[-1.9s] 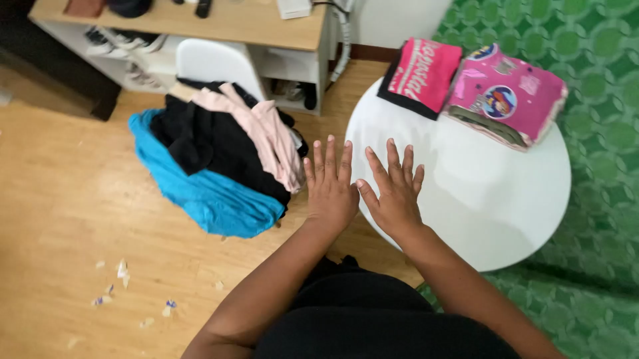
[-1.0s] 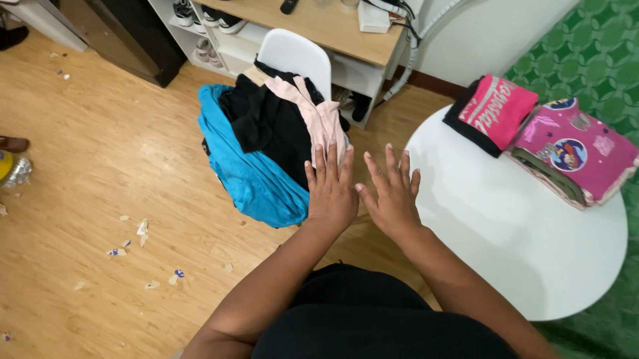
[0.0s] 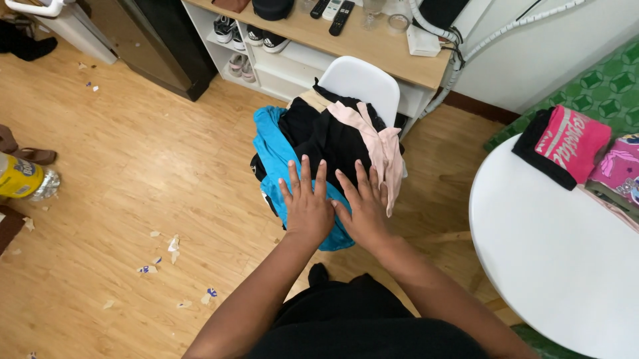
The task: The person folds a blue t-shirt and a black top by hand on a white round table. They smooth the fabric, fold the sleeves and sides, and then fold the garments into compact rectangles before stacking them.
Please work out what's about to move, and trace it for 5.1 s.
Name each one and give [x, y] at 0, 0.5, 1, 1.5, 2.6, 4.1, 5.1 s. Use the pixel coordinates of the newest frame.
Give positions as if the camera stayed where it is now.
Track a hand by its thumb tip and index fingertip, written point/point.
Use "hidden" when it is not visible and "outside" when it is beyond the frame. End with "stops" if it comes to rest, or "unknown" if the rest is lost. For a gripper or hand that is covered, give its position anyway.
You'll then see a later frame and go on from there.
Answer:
left hand: [331, 202]/[322, 162] [334, 211]/[327, 169] [356, 225]/[349, 187] [365, 232]/[355, 194] [287, 210]/[280, 172] [299, 185]/[301, 183] [314, 169]/[319, 148]
right hand: [334, 205]/[337, 173] [337, 213]/[340, 183] [359, 230]/[360, 199] [369, 235]/[367, 205] [299, 215]/[296, 185] [303, 211]/[305, 190] [325, 172]/[330, 153]

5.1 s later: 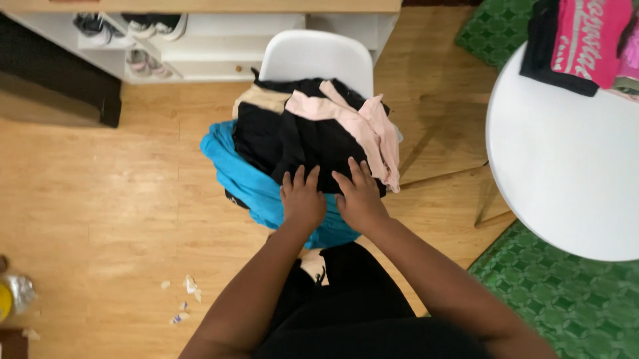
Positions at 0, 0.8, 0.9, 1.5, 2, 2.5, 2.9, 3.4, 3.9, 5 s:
blue t-shirt: [262, 194] [262, 194] [262, 194] [262, 194] [262, 194] [266, 202] [257, 204] [290, 221] [279, 241] outside
left hand: [320, 195]/[316, 167] [316, 202]/[331, 174] [317, 201]/[332, 174] [319, 183]/[325, 160] [319, 177]/[323, 153] [313, 194]/[323, 179] [300, 231]/[312, 215] [258, 202]/[263, 198] [289, 237]/[313, 212] outside
right hand: [337, 197]/[334, 173] [335, 216]/[348, 197] [336, 218]/[349, 201] [358, 201]/[372, 192] [346, 177]/[361, 163] [338, 217]/[346, 208] [318, 233]/[315, 226] [323, 213]/[320, 203] [331, 223]/[331, 195] outside

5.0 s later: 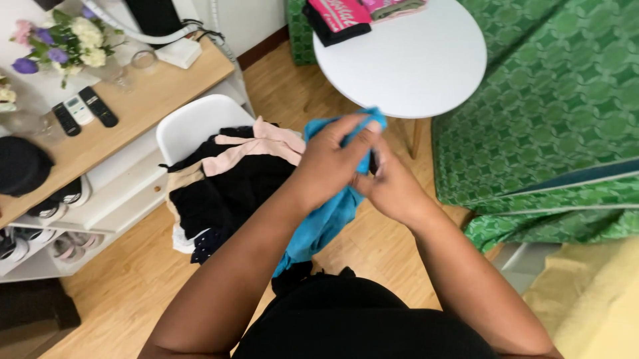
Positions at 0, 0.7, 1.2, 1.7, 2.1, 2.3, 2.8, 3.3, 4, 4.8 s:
blue t-shirt: [327, 214] [471, 218] [506, 205] [475, 171] [481, 132] [482, 117] [480, 95] [480, 92] [555, 67] [583, 52]
left hand: [372, 127]/[373, 122] [487, 197]/[469, 130] [517, 151]/[504, 152] [446, 149]/[430, 138] [461, 135]/[462, 127] [461, 106]/[464, 100] [481, 90]/[483, 84] [494, 83]/[494, 66] [523, 79]/[513, 53] [546, 70]/[532, 74]
right hand: [348, 177]/[350, 130] [501, 158]/[482, 151] [490, 185]/[490, 154] [513, 150]/[509, 133] [503, 116]/[497, 100] [501, 116]/[511, 86] [505, 96]/[514, 91] [497, 98]/[499, 86] [557, 64]/[558, 44] [594, 55]/outside

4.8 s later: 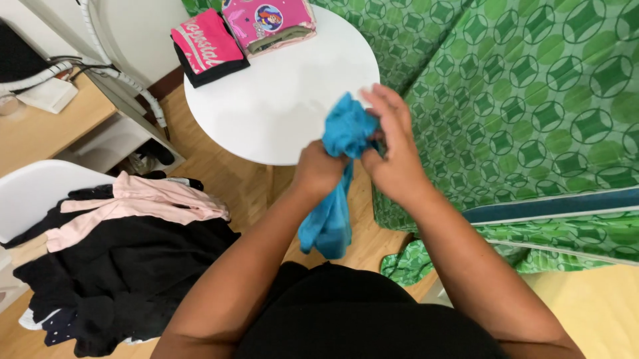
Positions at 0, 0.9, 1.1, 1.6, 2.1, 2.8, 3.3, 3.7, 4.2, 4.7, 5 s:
blue t-shirt: [341, 165] [324, 132] [306, 114] [256, 89] [222, 87] [255, 82] [292, 99] [286, 91] [271, 60] [262, 40] [253, 26]
left hand: [352, 155]/[346, 154] [332, 119]/[325, 118] [305, 85]/[302, 75] [233, 30]/[233, 16] [116, 4]/outside [146, 51]/[136, 48] [192, 114]/[187, 141] [182, 99]/[195, 131] [142, 52]/[149, 59] [144, 26]/[147, 31] outside/[137, 2]
right hand: [371, 155]/[362, 95] [345, 126]/[341, 79] [332, 131]/[327, 128] [315, 102]/[309, 96] [344, 76]/[339, 69] [349, 59]/[350, 49] [378, 16]/[374, 15] [364, 7]/[362, 21] outside outside outside

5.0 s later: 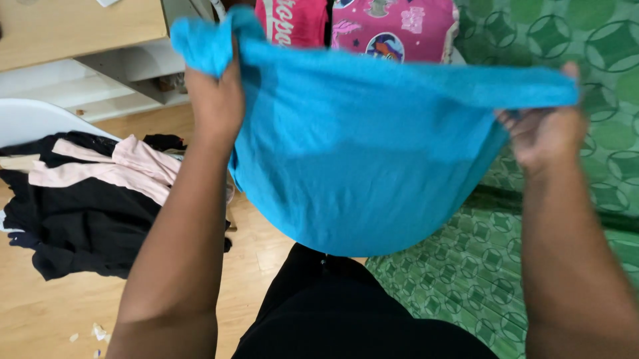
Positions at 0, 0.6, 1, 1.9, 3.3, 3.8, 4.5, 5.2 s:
blue t-shirt: [354, 145] [360, 127] [359, 128] [361, 132] [350, 158] [354, 148] [352, 145] [337, 146]
left hand: [232, 45]/[230, 48] [341, 171]/[343, 144] [333, 195]/[332, 171] [349, 164]/[343, 141] [361, 249]/[357, 223] [344, 230]/[348, 218] [285, 232]/[290, 219] [238, 236]/[234, 227]
right hand: [575, 72]/[534, 72] [408, 154]/[437, 122] [382, 195]/[391, 171] [394, 154]/[404, 130] [360, 190]/[358, 170] [351, 249]/[350, 221] [427, 230]/[416, 215] [448, 226]/[444, 209]

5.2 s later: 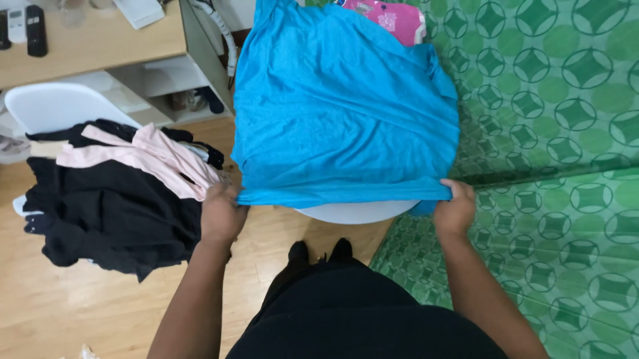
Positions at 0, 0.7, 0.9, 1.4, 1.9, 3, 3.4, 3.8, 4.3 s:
blue t-shirt: [344, 115] [345, 128] [342, 137] [341, 116] [345, 97] [346, 99] [344, 100] [343, 107] [335, 115]
left hand: [247, 199]/[243, 190] [233, 193]/[243, 178] [229, 210]/[244, 197] [229, 169]/[236, 160] [237, 132]/[241, 123] [297, 162]/[287, 137] [262, 152]/[247, 136] [239, 176]/[254, 192] [188, 161]/[195, 161]
right hand: [448, 197]/[444, 181] [487, 221]/[490, 217] [487, 237]/[495, 232] [480, 211]/[485, 203] [491, 167]/[487, 156] [388, 161]/[400, 143] [398, 161]/[412, 144] [352, 193]/[339, 180] [367, 198]/[358, 192]

